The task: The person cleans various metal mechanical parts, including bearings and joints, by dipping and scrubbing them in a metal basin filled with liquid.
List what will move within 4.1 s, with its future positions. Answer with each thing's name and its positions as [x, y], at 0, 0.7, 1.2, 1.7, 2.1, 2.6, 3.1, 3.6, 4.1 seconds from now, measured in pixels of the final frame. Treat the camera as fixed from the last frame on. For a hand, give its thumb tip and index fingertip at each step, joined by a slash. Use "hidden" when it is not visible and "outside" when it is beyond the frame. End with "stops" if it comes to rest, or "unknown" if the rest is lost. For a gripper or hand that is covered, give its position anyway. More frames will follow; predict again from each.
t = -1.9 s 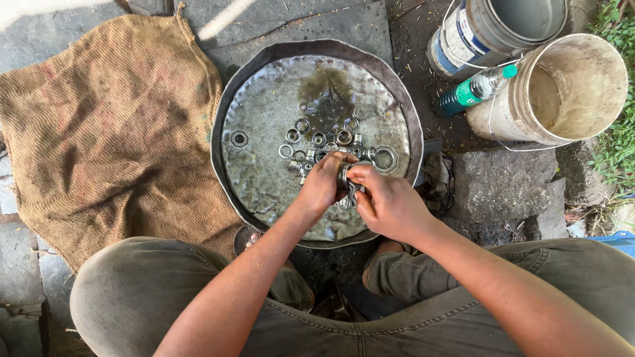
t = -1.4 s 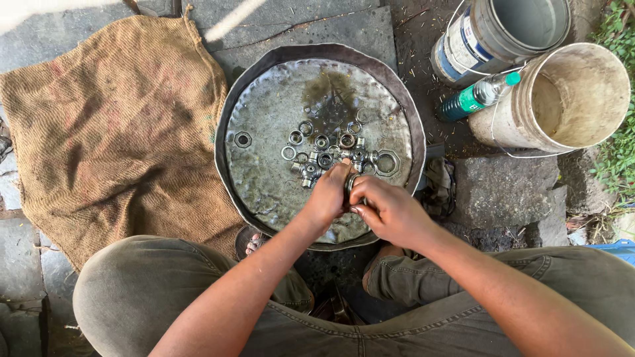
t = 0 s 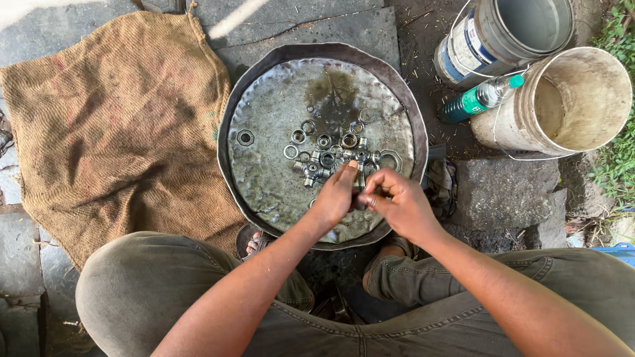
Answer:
steel bearing cup: [356, 185] [348, 176] [354, 185] [352, 181] [364, 187] [351, 183] [354, 183] [353, 189] [363, 187]
small grey scrubbing cloth: [359, 201] [361, 187] [357, 204] [359, 202] [366, 196] [353, 207] [366, 189] [357, 203] [364, 201]
left hand: [355, 160]/[351, 161] [344, 155]/[348, 180] [350, 163]/[358, 186] [346, 158]/[356, 178] [357, 161]/[360, 172] [344, 153]/[361, 166] [350, 158]/[364, 168] [351, 166]/[362, 178] [358, 170]/[362, 177]
right hand: [367, 194]/[373, 189] [361, 198]/[364, 180] [364, 205]/[366, 193] [364, 203]/[368, 193] [371, 193]/[376, 186] [367, 205]/[365, 198] [373, 191]/[368, 175] [365, 199]/[364, 188] [370, 190]/[371, 195]

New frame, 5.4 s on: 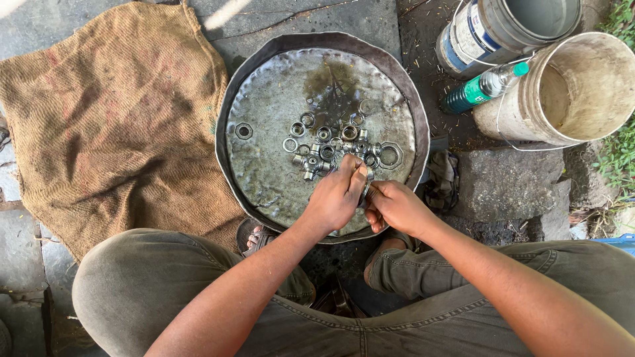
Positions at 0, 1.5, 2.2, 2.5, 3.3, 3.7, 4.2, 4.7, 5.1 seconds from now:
steel bearing cup: [364, 186] [350, 175] [348, 173] [354, 179] [353, 178] [354, 176] [355, 176] [356, 180] [353, 174]
small grey scrubbing cloth: [367, 197] [409, 169] [360, 177] [354, 194] [349, 194] [350, 194] [353, 194] [356, 195] [350, 195]
left hand: [362, 170]/[356, 170] [342, 153]/[360, 162] [345, 153]/[359, 165] [353, 155]/[361, 164] [351, 155]/[360, 166] [352, 156]/[362, 169] [352, 153]/[362, 163] [351, 155]/[358, 159] [346, 151]/[359, 160]
right hand: [370, 192]/[368, 205] [445, 146]/[441, 152] [369, 196]/[359, 177] [365, 199]/[364, 186] [357, 205]/[358, 177] [359, 203]/[358, 180] [358, 203]/[358, 177] [359, 196]/[350, 181] [361, 204]/[352, 178]

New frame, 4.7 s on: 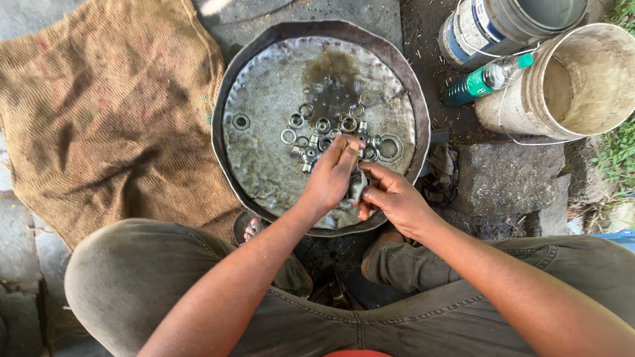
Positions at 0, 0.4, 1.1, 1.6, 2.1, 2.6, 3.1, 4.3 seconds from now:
steel bearing cup: [356, 174] [353, 167] [353, 169] [352, 169] [353, 170] [360, 168] [373, 160] [358, 169]
small grey scrubbing cloth: [356, 188] [351, 189] [351, 189] [352, 191] [351, 190] [367, 183] [388, 174] [369, 166]
left hand: [352, 148]/[359, 152] [346, 144]/[360, 153] [349, 147]/[363, 158] [350, 147]/[364, 158] [351, 151]/[365, 160] [354, 155]/[368, 151] [377, 173]/[378, 151] [368, 183]/[353, 161]
right hand: [360, 189]/[350, 174] [362, 198]/[353, 171] [362, 198]/[354, 172] [366, 201]/[356, 173] [366, 202]/[356, 176] [366, 182]/[364, 168] [389, 155]/[379, 155] [363, 176]/[371, 153]

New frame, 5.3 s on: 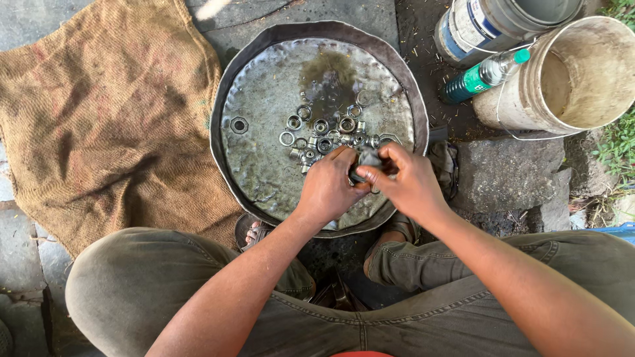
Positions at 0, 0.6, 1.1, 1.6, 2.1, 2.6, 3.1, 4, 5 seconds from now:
steel bearing cup: [357, 171] [354, 167] [351, 171] [364, 169] [364, 166] [372, 160] [359, 158] [360, 181] [350, 171]
small grey scrubbing cloth: [370, 162] [363, 161] [373, 158] [385, 150] [386, 152] [399, 152] [389, 151] [378, 183] [380, 174]
left hand: [369, 182]/[355, 161] [367, 183]/[356, 159] [367, 182]/[359, 155] [371, 184]/[367, 159] [375, 182]/[372, 158] [381, 175]/[375, 161] [346, 140]/[357, 151] [353, 154]/[364, 179] [340, 148]/[357, 167]
right hand: [366, 167]/[371, 163] [370, 162]/[362, 167] [373, 161]/[370, 163] [379, 165]/[373, 164] [381, 166]/[374, 158] [396, 154]/[389, 159] [380, 164]/[378, 144] [370, 179]/[362, 169] [371, 182]/[364, 173]

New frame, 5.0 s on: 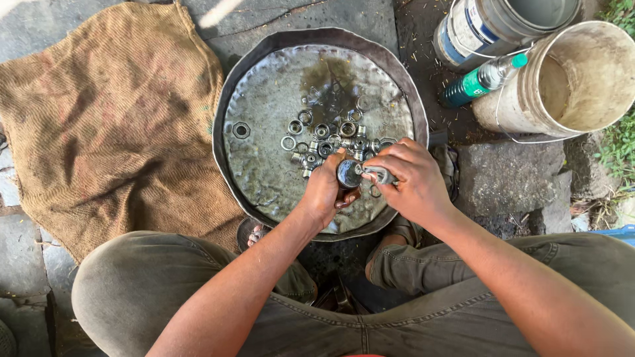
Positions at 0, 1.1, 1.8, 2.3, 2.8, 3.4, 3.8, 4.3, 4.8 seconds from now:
steel bearing cup: [349, 174] [355, 183] [351, 160] [358, 171] [349, 166] [320, 162] [325, 158] [320, 156] [334, 152]
small grey scrubbing cloth: [378, 176] [377, 172] [378, 157] [375, 182] [385, 162] [349, 106] [327, 98] [355, 105] [353, 154]
left hand: [339, 151]/[356, 169] [346, 159]/[357, 179] [332, 142]/[358, 164] [345, 152]/[361, 173] [343, 147]/[349, 163] [317, 141]/[321, 156] [319, 140]/[322, 150] [310, 134]/[320, 149] [328, 137]/[343, 139]
right hand: [369, 184]/[363, 175] [358, 185]/[363, 176] [369, 171]/[365, 148] [372, 177]/[366, 161] [381, 170]/[378, 157] [354, 102]/[349, 97] [338, 103]/[334, 91] [352, 97]/[346, 94] [360, 158]/[347, 150]

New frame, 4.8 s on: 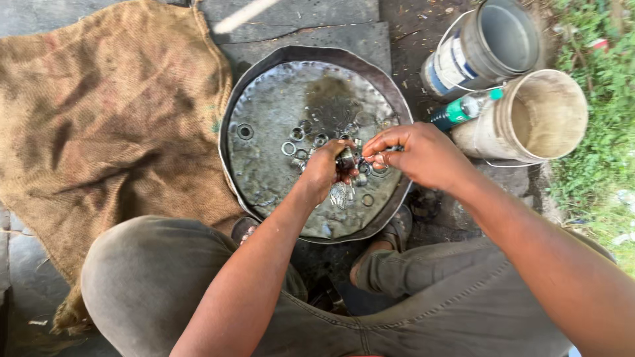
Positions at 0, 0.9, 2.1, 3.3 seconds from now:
steel bearing cup: [345, 159] [370, 169] [367, 167] [382, 161]
small grey scrubbing cloth: [375, 157] [398, 167] [379, 167] hidden
left hand: [342, 144]/[355, 147] [371, 171]/[378, 154] [369, 184]/[374, 156] [387, 180]/[394, 145]
right hand: [382, 160]/[369, 153] [399, 167]/[386, 158] [388, 181]/[382, 171] [367, 187]/[372, 184]

